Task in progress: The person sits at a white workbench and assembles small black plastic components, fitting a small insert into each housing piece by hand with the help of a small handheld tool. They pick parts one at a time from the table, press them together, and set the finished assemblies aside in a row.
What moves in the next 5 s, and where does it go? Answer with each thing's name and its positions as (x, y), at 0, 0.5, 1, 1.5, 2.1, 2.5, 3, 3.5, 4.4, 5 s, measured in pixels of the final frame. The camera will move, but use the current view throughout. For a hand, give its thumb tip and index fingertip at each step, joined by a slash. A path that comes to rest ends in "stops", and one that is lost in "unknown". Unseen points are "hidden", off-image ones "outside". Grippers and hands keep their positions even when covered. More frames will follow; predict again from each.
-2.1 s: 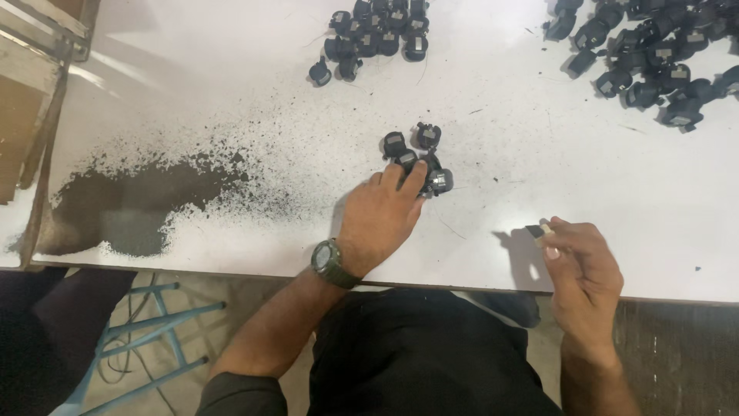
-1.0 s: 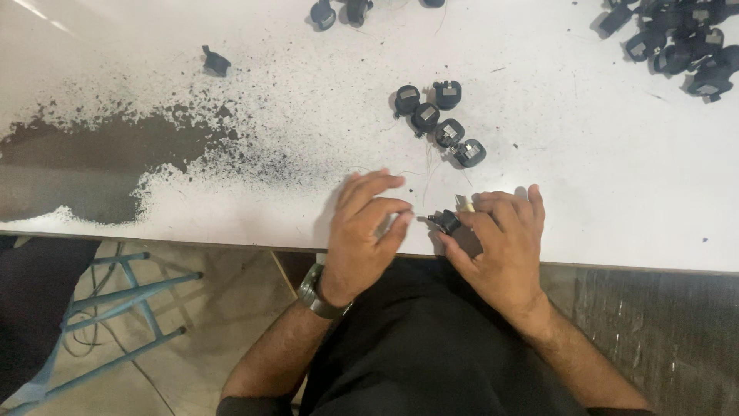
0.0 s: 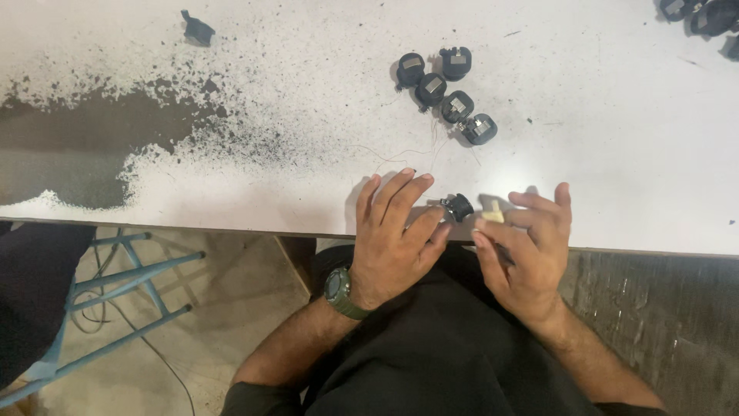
small cream-handled snips: (493, 213) (486, 245) (484, 246) (467, 241) (482, 191) (481, 193) (478, 198) (470, 230) (463, 262) (614, 184)
small black plastic bobbin: (456, 207) (463, 208) (463, 210) (454, 212) (453, 208) (450, 210) (449, 214) (451, 216) (447, 221) (600, 165)
left hand: (444, 228)/(438, 211) (450, 226)/(453, 219) (451, 220)/(450, 212) (442, 226)/(441, 216) (430, 217)/(433, 199) (432, 223)/(431, 213) (437, 213)/(435, 204) (430, 223)/(424, 219) (427, 238)/(418, 233) (476, 152)/(480, 115)
right hand: (469, 232)/(481, 218) (470, 233)/(477, 227) (470, 236)/(476, 230) (462, 239)/(466, 240) (462, 228)/(472, 199) (461, 229)/(469, 205) (459, 233)/(468, 210) (457, 242)/(465, 235) (450, 243)/(452, 242) (606, 194)/(620, 189)

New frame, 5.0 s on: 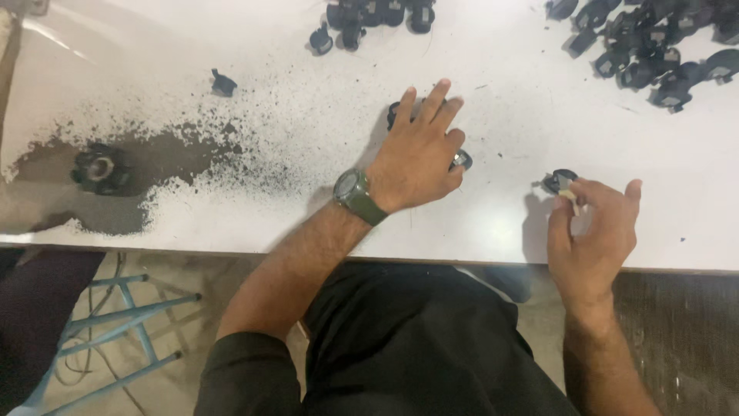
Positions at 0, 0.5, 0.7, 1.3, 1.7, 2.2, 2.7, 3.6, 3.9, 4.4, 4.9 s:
small cream-handled snips: (567, 193) (473, 216) (473, 221) (469, 267) (468, 269) (467, 270) (458, 262) (462, 225) stops
small black plastic bobbin: (461, 161) (460, 241) (453, 239) (450, 239) (449, 239) (449, 239) (452, 238) (451, 244) stops
left hand: (455, 170)/(456, 141) (451, 252)/(458, 234) (440, 252)/(443, 241) (432, 251)/(431, 243) (440, 252)/(438, 248) (434, 247)/(433, 243) (431, 246)/(433, 236) (436, 246)/(437, 237) (428, 258)/(428, 251) (429, 262)/(429, 253) (430, 245)/(426, 241)
right hand: (563, 202)/(571, 196) (462, 257)/(465, 226) (456, 255)/(467, 230) (456, 260)/(464, 254) (453, 261)/(459, 255) (454, 261)/(461, 258) (455, 259)/(456, 260) (451, 260)/(458, 235) stops

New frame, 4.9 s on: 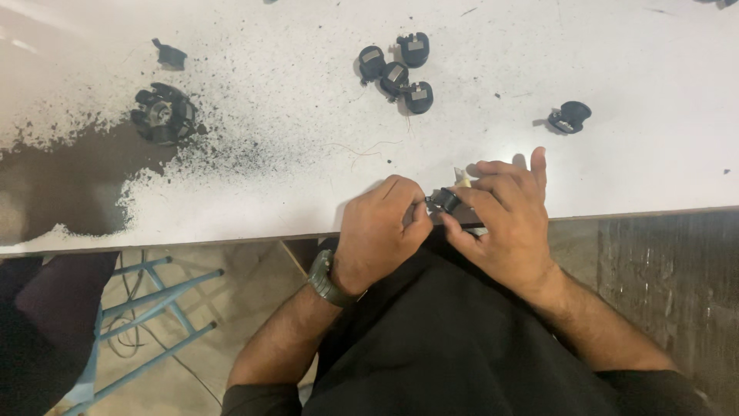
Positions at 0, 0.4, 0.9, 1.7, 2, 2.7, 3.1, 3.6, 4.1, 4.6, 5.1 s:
small cream-handled snips: (462, 179) (467, 230) (468, 233) (483, 169) (456, 180) (465, 184) (474, 219) (461, 231) stops
small black plastic bobbin: (443, 201) (450, 201) (452, 201) (576, 116) stops
small black plastic bobbin: (418, 97) (418, 97) (418, 97) (430, 165) (438, 204) (443, 200) stops
left hand: (421, 205)/(416, 201) (431, 214)/(419, 210) (431, 218)/(422, 213) (445, 178)/(422, 158) (438, 215)/(425, 207) (422, 219)/(425, 208) (432, 220)/(422, 208) (419, 225)/(412, 218) (424, 223)/(417, 207) (426, 219)/(428, 216) (425, 215)/(421, 207)
right hand: (448, 218)/(457, 192) (455, 225)/(463, 219) (457, 224)/(460, 221) (485, 205)/(479, 181) (442, 224)/(449, 192) (443, 218)/(463, 195) (460, 227)/(467, 220) (450, 224)/(454, 219) stops

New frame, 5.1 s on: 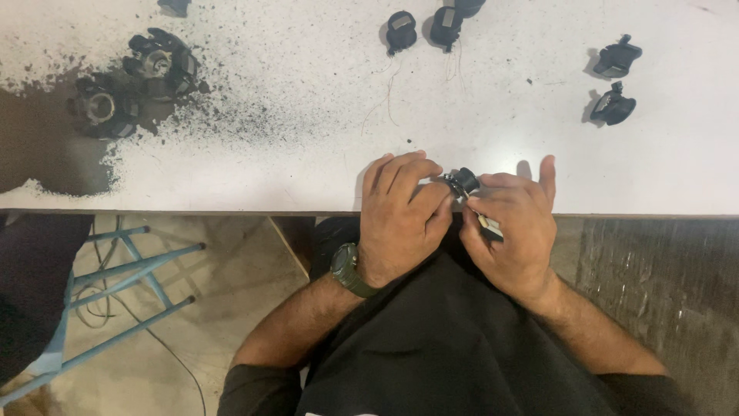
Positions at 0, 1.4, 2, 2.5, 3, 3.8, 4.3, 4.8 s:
small cream-handled snips: (486, 222) (475, 168) (477, 170) (480, 171) (480, 169) (481, 167) (477, 214) (480, 217)
left hand: (445, 200)/(443, 191) (436, 201)/(436, 192) (418, 201)/(417, 202) (436, 198)/(439, 178) (440, 202)/(442, 179) (441, 186)/(440, 174) (446, 202)/(436, 198) (452, 208)/(443, 200)
right hand: (472, 208)/(477, 206) (457, 208)/(467, 177) (457, 208)/(469, 181) (456, 206)/(468, 182) (459, 207)/(472, 181) (459, 205)/(470, 180) (474, 218)/(481, 212) (473, 212)/(478, 210)

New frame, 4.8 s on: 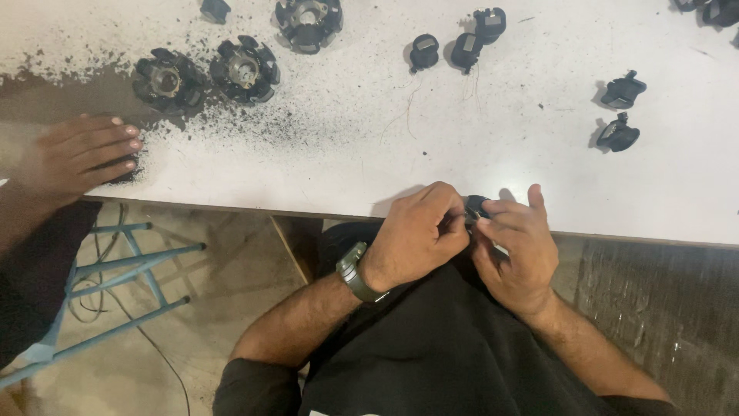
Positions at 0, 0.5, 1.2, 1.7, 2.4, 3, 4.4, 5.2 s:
small cream-handled snips: (487, 232) (505, 180) (488, 171) (533, 177) (497, 172) (500, 227) (494, 235) (513, 172)
small black plastic bobbin: (475, 209) (681, 40) stops
small black plastic bobbin: (424, 52) (424, 48) (463, 191) (471, 191) stops
left hand: (462, 222)/(454, 214) (438, 61)/(422, 23) (450, 205)/(479, 166) (453, 204)/(477, 180) (463, 212)/(463, 203) (463, 207)/(460, 192) (462, 204)/(461, 194) (454, 203)/(456, 177)
right hand: (480, 228)/(486, 226) (519, 202)/(510, 195) (468, 210)/(482, 183) (511, 217)/(519, 194) (476, 210)/(488, 182) (486, 215)/(496, 207) (481, 219)/(491, 218) (498, 208)/(502, 188)

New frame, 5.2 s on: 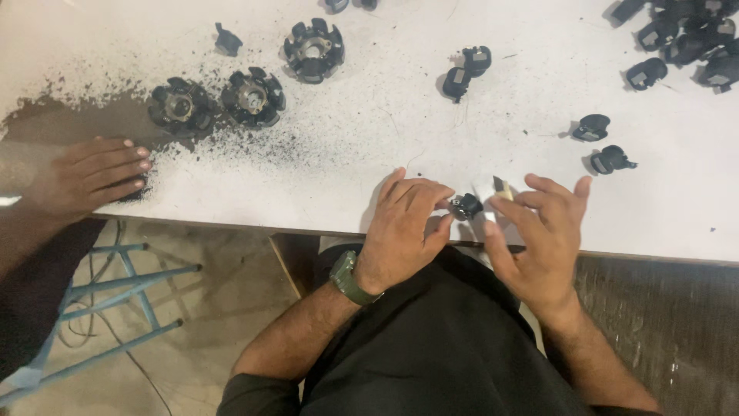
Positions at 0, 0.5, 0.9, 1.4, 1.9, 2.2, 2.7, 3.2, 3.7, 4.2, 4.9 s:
small cream-handled snips: (501, 191) (485, 194) (481, 196) (483, 196) (484, 196) (485, 194) (480, 245) (480, 244) (486, 233) (715, 198) (662, 191)
small black plastic bobbin: (465, 207) (461, 210) (459, 212) (461, 213) (465, 213) (463, 212) (463, 209) (466, 208) (473, 203) (630, 76) (630, 76)
left hand: (447, 220)/(448, 196) (442, 224)/(448, 215) (441, 222)/(445, 212) (435, 208)/(435, 199) (457, 207)/(451, 200) (438, 213)/(434, 206) (444, 212)/(440, 206) (446, 215)/(445, 207) (455, 215)/(451, 208) (363, 171)/(344, 140) (451, 117)/(426, 88)
right hand: (488, 225)/(491, 205) (464, 225)/(478, 205) (460, 228)/(476, 207) (464, 231)/(477, 211) (465, 230)/(477, 208) (466, 231)/(479, 207) (465, 237)/(477, 230) (467, 232)/(477, 225) (478, 223)/(481, 217) (713, 211)/(738, 205) (667, 210)/(662, 207)

